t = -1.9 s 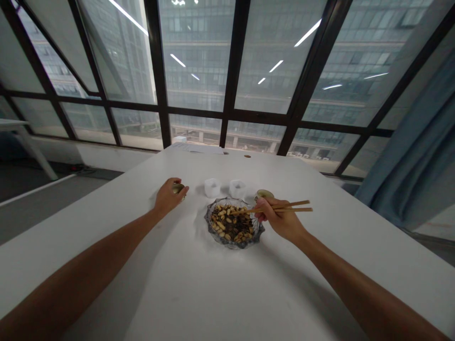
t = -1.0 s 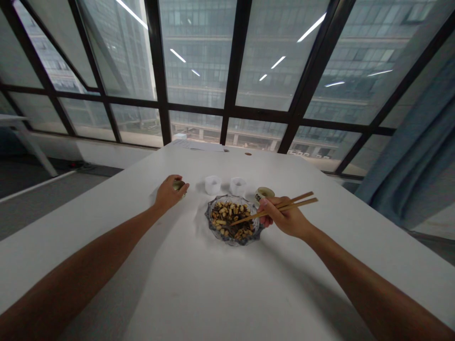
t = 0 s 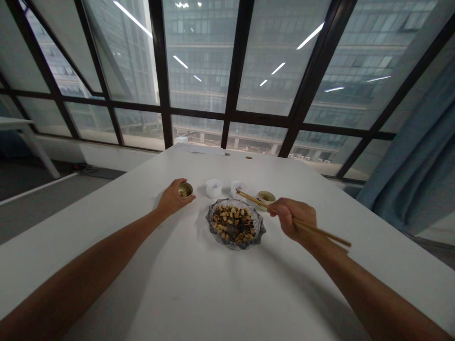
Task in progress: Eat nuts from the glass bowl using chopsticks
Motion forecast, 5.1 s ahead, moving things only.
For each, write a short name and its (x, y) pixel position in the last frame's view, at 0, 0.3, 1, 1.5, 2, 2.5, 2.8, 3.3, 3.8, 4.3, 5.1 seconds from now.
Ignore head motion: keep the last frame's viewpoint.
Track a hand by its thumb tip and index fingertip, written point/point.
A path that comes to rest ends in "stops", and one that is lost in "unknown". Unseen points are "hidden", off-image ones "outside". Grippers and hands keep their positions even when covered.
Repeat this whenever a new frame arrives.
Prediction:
pair of wooden chopsticks: (288, 218) (281, 225) (292, 195) (292, 194) (294, 193) (299, 192) (293, 202) (297, 195) (275, 206) (280, 208) (285, 208)
left hand: (193, 196)/(186, 182) (194, 197)/(186, 182) (191, 192)/(188, 179) (216, 193)/(219, 174) (213, 191)/(213, 174) (240, 194)/(238, 177) (240, 194)/(250, 177) (240, 194)/(242, 177) (220, 189)/(218, 183) (194, 191)/(191, 187) (190, 190)/(187, 186)
right hand: (273, 204)/(267, 210) (264, 218)/(262, 222) (292, 178)/(281, 193) (293, 178)/(285, 192) (295, 175)/(287, 190) (302, 175)/(290, 191) (288, 190)/(277, 200) (292, 180)/(279, 196) (262, 196)/(262, 209) (268, 194)/(271, 213) (266, 197)/(262, 211)

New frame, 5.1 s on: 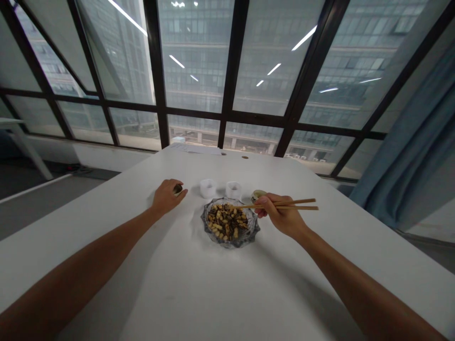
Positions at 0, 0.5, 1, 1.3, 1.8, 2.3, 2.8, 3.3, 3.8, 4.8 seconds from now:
pair of wooden chopsticks: (277, 206) (271, 206) (269, 207) (271, 200) (273, 217) (279, 196) (282, 196) (240, 190) (240, 194) (262, 203)
left hand: (186, 190)/(183, 186) (186, 190)/(183, 186) (186, 190)/(183, 186) (186, 190)/(183, 187) (186, 190)/(177, 178) (206, 190)/(203, 176) (208, 192)/(212, 175) (211, 195)/(214, 178) (212, 196)/(213, 180) (212, 195)/(210, 182)
right hand: (259, 196)/(256, 209) (255, 195)/(252, 205) (254, 197)/(251, 207) (271, 185)/(263, 198) (261, 209)/(256, 213) (278, 182)/(267, 196) (281, 180)/(269, 193) (230, 184)/(230, 191) (227, 187)/(231, 196) (252, 191)/(252, 206)

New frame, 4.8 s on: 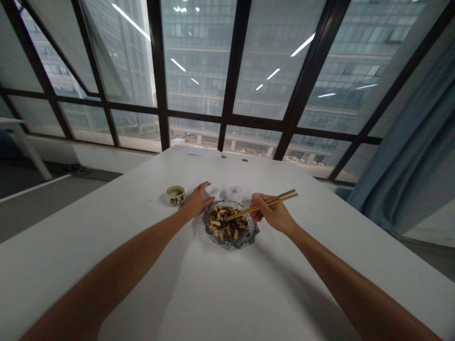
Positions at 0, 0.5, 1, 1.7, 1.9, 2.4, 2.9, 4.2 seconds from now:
pair of wooden chopsticks: (262, 206) (267, 209) (276, 210) (275, 208) (274, 208) (270, 212) (276, 205) (280, 197)
right hand: (252, 194)/(252, 208) (259, 196)/(259, 211) (256, 205)/(263, 220) (257, 202)/(259, 216) (258, 200)/(260, 215) (253, 208)/(258, 223) (261, 197)/(260, 211) (278, 182)/(270, 195)

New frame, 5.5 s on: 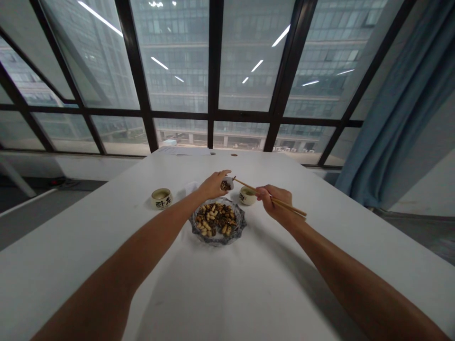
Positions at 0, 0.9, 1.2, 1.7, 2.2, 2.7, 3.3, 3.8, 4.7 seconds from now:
pair of wooden chopsticks: (269, 197) (260, 204) (257, 197) (255, 198) (252, 204) (256, 204) (259, 198) (262, 190) (257, 208)
left hand: (226, 193)/(231, 173) (225, 190)/(221, 178) (196, 186)/(196, 182) (174, 186)/(170, 186) (174, 189)/(165, 183) (175, 190)/(167, 183) (174, 190)/(168, 183) (174, 191)/(168, 183) (190, 193)/(187, 180)
right hand: (259, 189)/(254, 195) (246, 191)/(252, 208) (244, 188)/(245, 202) (243, 189)/(243, 203) (235, 198)/(240, 212) (241, 196)/(246, 212) (245, 188)/(245, 203) (258, 176)/(255, 190) (240, 202)/(248, 213)

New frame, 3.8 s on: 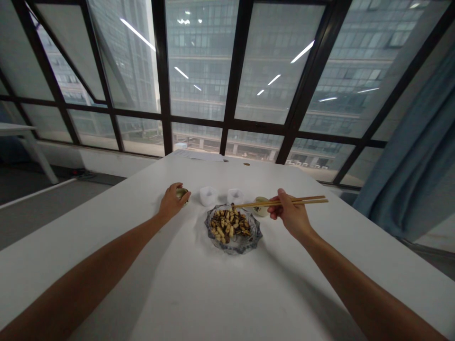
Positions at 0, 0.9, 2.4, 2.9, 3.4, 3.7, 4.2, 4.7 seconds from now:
pair of wooden chopsticks: (280, 203) (275, 220) (290, 208) (294, 204) (274, 205) (291, 199) (277, 208) (265, 220)
left hand: (189, 193)/(183, 185) (204, 197)/(202, 184) (241, 196)/(235, 183) (238, 201)/(243, 183) (246, 205)/(246, 187) (231, 191)/(228, 183) (222, 197)/(221, 192) (213, 203)/(210, 190)
right hand: (279, 188)/(272, 201) (258, 212)/(264, 224) (277, 196)/(276, 210) (284, 191)/(278, 204) (266, 200)/(263, 206) (288, 187)/(277, 197) (267, 197)/(264, 211) (250, 211)/(256, 226)

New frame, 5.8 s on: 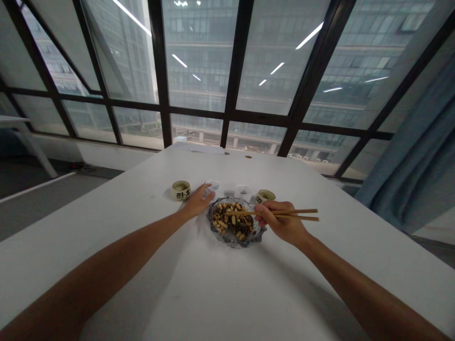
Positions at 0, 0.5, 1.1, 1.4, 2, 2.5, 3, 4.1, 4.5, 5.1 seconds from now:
pair of wooden chopsticks: (272, 214) (274, 210) (282, 199) (286, 207) (290, 199) (302, 190) (309, 187) (276, 211) (285, 200) (283, 209)
left hand: (213, 193)/(212, 186) (213, 193)/(212, 186) (212, 198)/(207, 182) (212, 199)/(205, 178) (212, 197)/(203, 178) (216, 190)/(207, 173) (248, 197)/(243, 177) (240, 189)/(238, 181) (218, 198)/(219, 196) (218, 201)/(219, 199)
right hand: (254, 205)/(256, 220) (260, 198)/(258, 212) (276, 183)/(271, 197) (273, 194)/(270, 206) (281, 185)/(273, 199) (297, 174)/(286, 188) (309, 170)/(297, 184) (262, 202)/(268, 215) (272, 189)/(273, 202) (264, 202)/(271, 215)

